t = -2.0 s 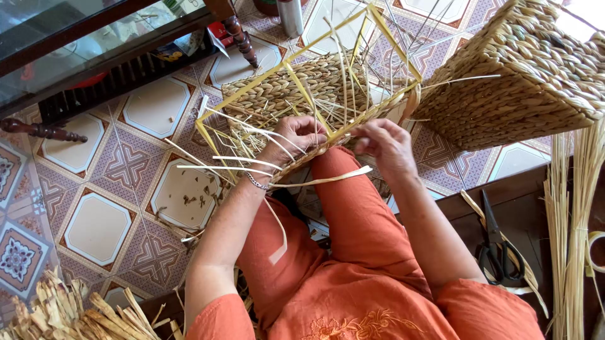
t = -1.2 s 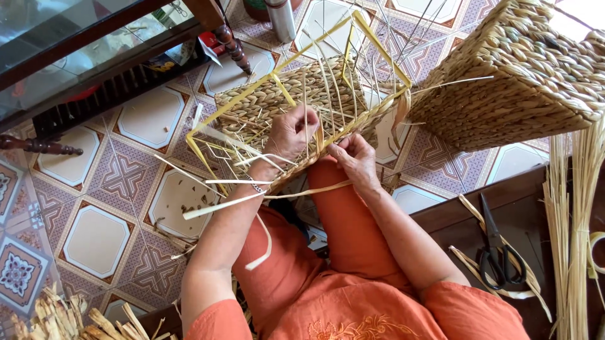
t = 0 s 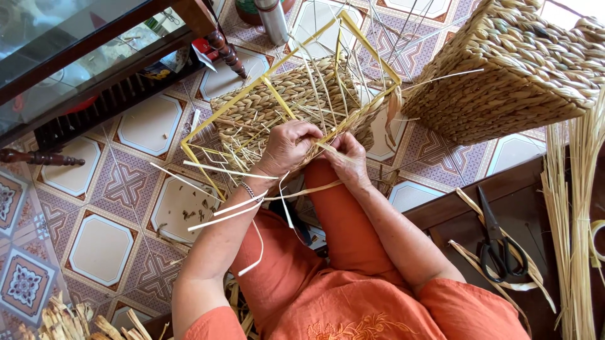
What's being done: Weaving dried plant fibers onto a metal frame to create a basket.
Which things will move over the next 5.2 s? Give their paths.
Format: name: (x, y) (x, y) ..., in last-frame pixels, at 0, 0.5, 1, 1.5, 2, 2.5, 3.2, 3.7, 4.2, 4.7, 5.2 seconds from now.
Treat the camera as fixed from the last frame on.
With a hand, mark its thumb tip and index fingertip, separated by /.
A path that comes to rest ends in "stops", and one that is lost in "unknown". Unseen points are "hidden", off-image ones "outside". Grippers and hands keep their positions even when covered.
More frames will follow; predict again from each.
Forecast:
partly woven basket on yellow metal frame: (291, 104) (291, 104) (288, 104) (288, 104) (289, 101) (287, 102) (288, 103) (288, 105) (290, 105) (292, 105) (307, 119)
short dried fiber strand: (327, 147) (351, 157) (317, 145) (330, 150) (303, 149) (322, 162) (326, 137) (329, 139) (330, 139) (330, 139) hidden
left hand: (315, 140)/(318, 135) (318, 139)/(321, 134) (309, 139)/(316, 135) (319, 138)/(320, 135) (319, 142)/(322, 133) (321, 147)/(318, 143) (327, 132)/(323, 131) (323, 138)/(322, 136) (324, 139)/(326, 137) (329, 131)/(325, 130) (310, 138)/(309, 134)
right hand: (323, 146)/(333, 149) (324, 146)/(332, 150) (322, 148)/(332, 152) (321, 148)/(330, 146) (324, 149)/(330, 149) (350, 142)/(350, 148) (335, 139)/(340, 140) (333, 140)/(340, 143) (334, 141)/(339, 141) (334, 142)/(340, 143) (383, 167)/(383, 165)

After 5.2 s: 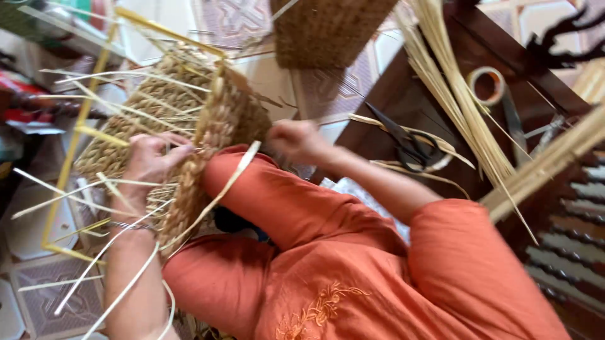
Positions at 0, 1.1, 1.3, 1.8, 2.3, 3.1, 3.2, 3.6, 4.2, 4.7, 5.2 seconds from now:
partly woven basket on yellow metal frame: (161, 137) (138, 147) (138, 147) (139, 153) (145, 162) (130, 160) (125, 161) (120, 170) (115, 174) (124, 161) (144, 145)
black scissors: (402, 137) (408, 127) (371, 130) (264, 189) (230, 212) (235, 189) (226, 193) (194, 212) (177, 228) (167, 238) (136, 245)
left hand: (191, 149)/(190, 145) (81, 308)/(95, 305) (193, 226)/(188, 221) (173, 194)/(164, 194) (168, 223)/(163, 223) (170, 236)/(173, 226) (154, 242)/(161, 225) (153, 251)/(161, 232) (166, 255)/(174, 241) (122, 248)/(123, 246) (142, 234)/(142, 242)
right hand: (275, 140)/(274, 138) (413, 144)/(427, 126) (380, 143)/(375, 122) (283, 195)/(272, 172) (249, 203)/(252, 205) (262, 187)/(244, 167) (254, 187)/(238, 171) (220, 199)/(213, 190) (212, 215)/(202, 207) (217, 231)/(177, 202) (194, 229)/(143, 205)

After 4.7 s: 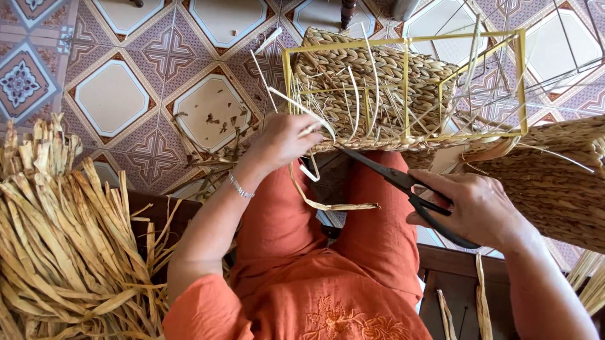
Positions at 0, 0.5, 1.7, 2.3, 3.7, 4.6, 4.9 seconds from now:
partly woven basket on yellow metal frame: (395, 96) (396, 97) (410, 89) stops
black scissors: (412, 191) (404, 178) (423, 187) (486, 270) (526, 289) stops
long dried fiber strand: (326, 207) (326, 207) (326, 207) (445, 193) (510, 124) (460, 148) (443, 154)
left hand: (321, 131)/(318, 129) (323, 135)/(319, 139) (323, 125)/(322, 126) (460, 174)/(461, 172) (475, 74)/(477, 81) (453, 163)/(458, 155) (438, 160)/(439, 162)
right hand: (407, 218)/(410, 169) (408, 201)/(409, 148) (430, 213)/(432, 162) (478, 282)/(505, 280) (486, 172)/(484, 168) (458, 182)/(438, 184) (443, 192)/(434, 193)

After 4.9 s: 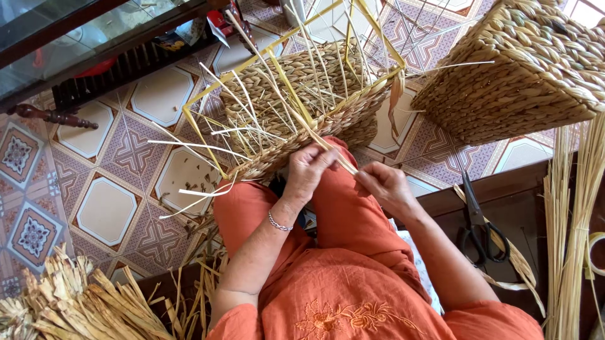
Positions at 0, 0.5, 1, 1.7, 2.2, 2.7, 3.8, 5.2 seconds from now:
long dried fiber strand: (329, 151) (347, 162) (342, 151) (338, 132) (376, 179) (375, 179) (345, 136) (336, 130)
left hand: (336, 153)/(341, 154) (310, 135)/(316, 132) (344, 159)/(343, 156) (318, 122)/(321, 122) (316, 125)/(321, 127) (319, 125)/(319, 125) (327, 123)/(326, 118) (328, 126)/(325, 126)
right hand: (360, 175)/(358, 178) (398, 199)/(399, 203) (344, 157)/(343, 147) (335, 131)/(334, 133) (327, 128)/(329, 133) (327, 128)/(329, 135) (356, 141)/(356, 137) (344, 128)/(347, 130)

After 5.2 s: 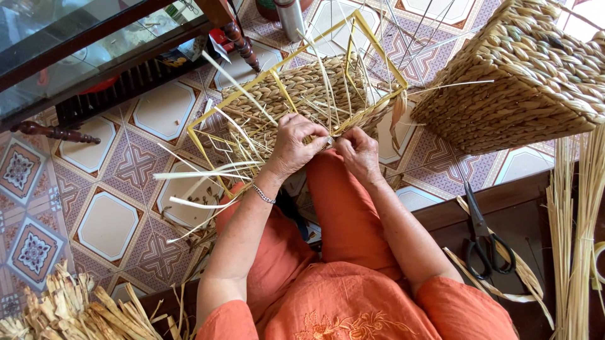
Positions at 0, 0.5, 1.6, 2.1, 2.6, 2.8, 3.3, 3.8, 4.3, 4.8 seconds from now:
long dried fiber strand: (333, 142) (344, 151) (352, 151) (350, 167) (349, 159) (349, 159) (349, 154) (352, 152) (356, 153) (350, 148)
left hand: (325, 137)/(322, 137) (329, 132)/(326, 133) (327, 132)/(322, 119) (330, 132)/(336, 117) (328, 130)/(329, 124) (328, 134)/(329, 128) (323, 118)/(329, 114) (331, 132)/(335, 124) stops
right hand: (342, 139)/(344, 141) (354, 150)/(354, 148) (360, 143)/(358, 151) (350, 137)/(347, 145) (336, 139)/(341, 131) (333, 145)/(336, 140) (336, 137)/(341, 136) (337, 139)/(338, 136) (336, 139)/(340, 137) (337, 137)/(344, 134)

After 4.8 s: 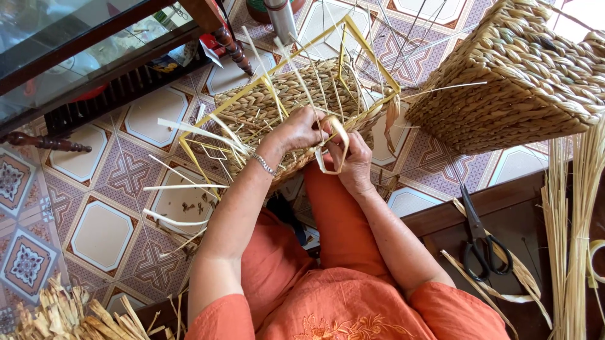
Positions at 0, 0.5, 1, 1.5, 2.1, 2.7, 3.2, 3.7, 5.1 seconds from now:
long dried fiber strand: (343, 153) (349, 150) (354, 147) (336, 143) (379, 153) (334, 137) (319, 127) (322, 126) (371, 148)
left hand: (324, 140)/(325, 133) (326, 143)/(328, 123) (324, 151)/(329, 129) (330, 141)/(324, 138) (312, 135)/(320, 112) (333, 134)/(310, 106) (314, 110)/(318, 109) (333, 130)/(330, 123) (336, 129)/(334, 133)
right hand: (330, 142)/(336, 139) (374, 168)/(380, 168) (388, 167)/(387, 154) (341, 143)/(347, 149) (401, 157)/(387, 151) (350, 145)/(349, 161) (348, 131)/(349, 130) (338, 135)/(345, 138) (413, 159)/(418, 160)

